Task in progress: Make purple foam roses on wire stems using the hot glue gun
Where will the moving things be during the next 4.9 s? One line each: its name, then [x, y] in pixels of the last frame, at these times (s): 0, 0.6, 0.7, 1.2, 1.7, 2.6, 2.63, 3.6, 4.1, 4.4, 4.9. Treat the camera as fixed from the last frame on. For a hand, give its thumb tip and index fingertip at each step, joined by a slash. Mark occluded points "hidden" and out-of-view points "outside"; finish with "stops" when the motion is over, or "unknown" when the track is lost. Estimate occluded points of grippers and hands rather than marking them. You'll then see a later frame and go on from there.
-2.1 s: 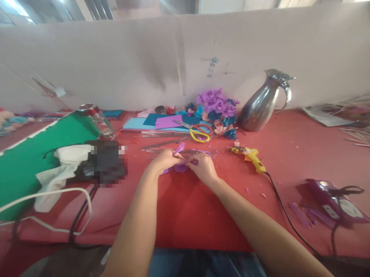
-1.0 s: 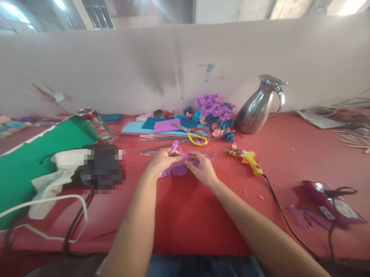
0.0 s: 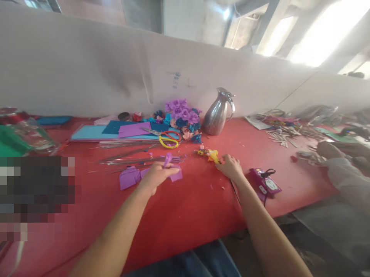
yellow hot glue gun: [213, 155] [220, 154] [222, 157] [210, 178] [206, 181] [210, 176] [211, 175] [217, 155] stops
purple foam rose on wire stem: [168, 158] [178, 167] [177, 165] [178, 164] [178, 164] [178, 165] [178, 165] [169, 162] [164, 153] [161, 147] [170, 149]
purple foam petal: [176, 175] [183, 182] [184, 182] [182, 181] [181, 181] [183, 182] [183, 181] [175, 169] [183, 153] [184, 149] [181, 150]
left hand: [179, 170]/[179, 171] [183, 179]/[182, 178] [183, 180]/[181, 179] [181, 179]/[179, 180] [181, 182]/[180, 182] [182, 181]/[180, 182] [181, 181]/[180, 181] [173, 172]/[171, 168] unknown
right hand: [215, 163]/[217, 159] [216, 167]/[215, 163] [216, 171]/[215, 164] [208, 189]/[212, 191] [206, 192]/[209, 192] [210, 185]/[215, 187] [210, 183]/[215, 185] [178, 167]/[172, 168] [185, 149]/[184, 151] [186, 146]/[185, 148] [184, 146]/[185, 149]

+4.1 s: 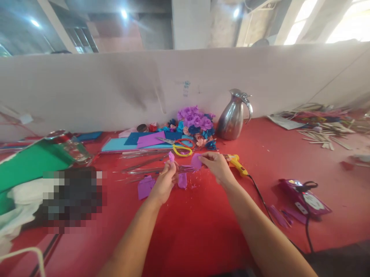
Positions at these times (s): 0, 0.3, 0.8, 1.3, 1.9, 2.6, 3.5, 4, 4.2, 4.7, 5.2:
purple foam rose on wire stem: [177, 162] [173, 156] [182, 158] [188, 161] [188, 163] [184, 161] [183, 162] [182, 160] [184, 161] [189, 162] [190, 161]
purple foam petal: [197, 162] [197, 158] [194, 159] [191, 161] [190, 162] [185, 161] [183, 162] hidden hidden hidden hidden
right hand: [199, 157]/[197, 159] [199, 154]/[198, 156] [197, 154]/[198, 157] [193, 158]/[194, 160] [192, 159]/[193, 161] [187, 165]/[187, 166] [188, 162]/[187, 159] [183, 169]/[181, 167] [182, 168]/[182, 168] [187, 168]/[186, 169] [188, 167]/[188, 167]

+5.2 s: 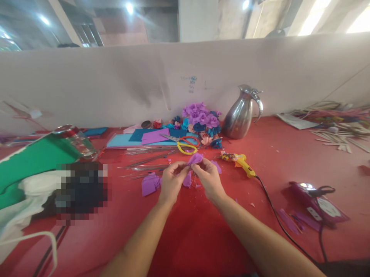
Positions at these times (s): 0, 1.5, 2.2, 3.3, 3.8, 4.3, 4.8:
purple foam rose on wire stem: [195, 159] [189, 158] [188, 156] [193, 160] stops
left hand: [192, 167]/[190, 166] [186, 165]/[184, 163] [181, 162]/[181, 161] [182, 164]/[185, 164] [184, 164]/[186, 164] [185, 166]/[189, 162] [183, 165]/[186, 162]
right hand: [193, 165]/[193, 165] [188, 167]/[187, 164] [198, 158]/[196, 163] [196, 164]/[196, 165] stops

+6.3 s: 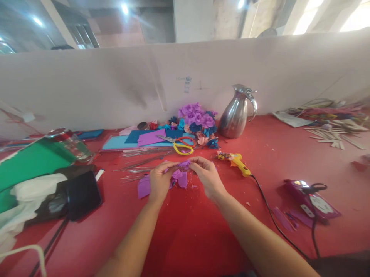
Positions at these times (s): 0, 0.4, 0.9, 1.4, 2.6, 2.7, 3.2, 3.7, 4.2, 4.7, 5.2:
left hand: [177, 166]/[178, 163] [179, 166]/[180, 164] [180, 166]/[181, 164] [177, 165]/[176, 162] [184, 168]/[182, 165] [183, 168]/[182, 165] [184, 168]/[181, 163] [182, 169]/[184, 165] [186, 169]/[187, 167] [184, 167]/[185, 163] [178, 166]/[180, 166]
right hand: [189, 164]/[188, 164] [191, 162]/[189, 166] [191, 162]/[189, 165] [188, 164]/[188, 164] [189, 163]/[190, 165] [190, 162]/[191, 164] [185, 167]/[187, 166] [184, 165]/[183, 165] [183, 167]/[183, 167] [181, 170]/[181, 169] [189, 165]/[193, 158]

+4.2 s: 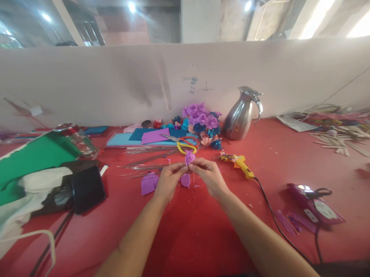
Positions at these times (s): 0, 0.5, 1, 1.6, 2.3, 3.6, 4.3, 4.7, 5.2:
left hand: [190, 168]/[191, 166] [188, 166]/[190, 162] [182, 164]/[185, 164] [181, 165]/[185, 163] [182, 164]/[185, 164] [184, 164]/[188, 165] [182, 165]/[187, 165] [181, 165]/[185, 164] [180, 165]/[184, 164]
right hand: [188, 166]/[188, 166] [186, 168]/[186, 168] [194, 164]/[198, 157] [195, 169]/[187, 167] [193, 167]/[190, 166] [197, 167]/[194, 163] [193, 167]/[191, 167] stops

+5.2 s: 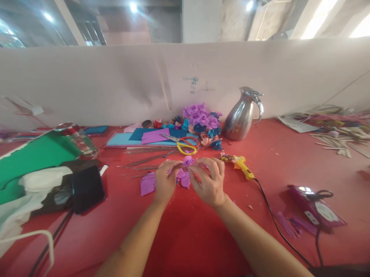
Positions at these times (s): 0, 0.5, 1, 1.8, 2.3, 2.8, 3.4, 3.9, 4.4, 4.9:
right hand: [192, 170]/[188, 167] [188, 172]/[185, 169] [195, 168]/[193, 168] [194, 169]/[192, 169] [191, 171]/[190, 170] [189, 172]/[186, 170] [193, 170]/[191, 169] [195, 168]/[193, 169] [194, 162]/[192, 164] [190, 166]/[188, 173]

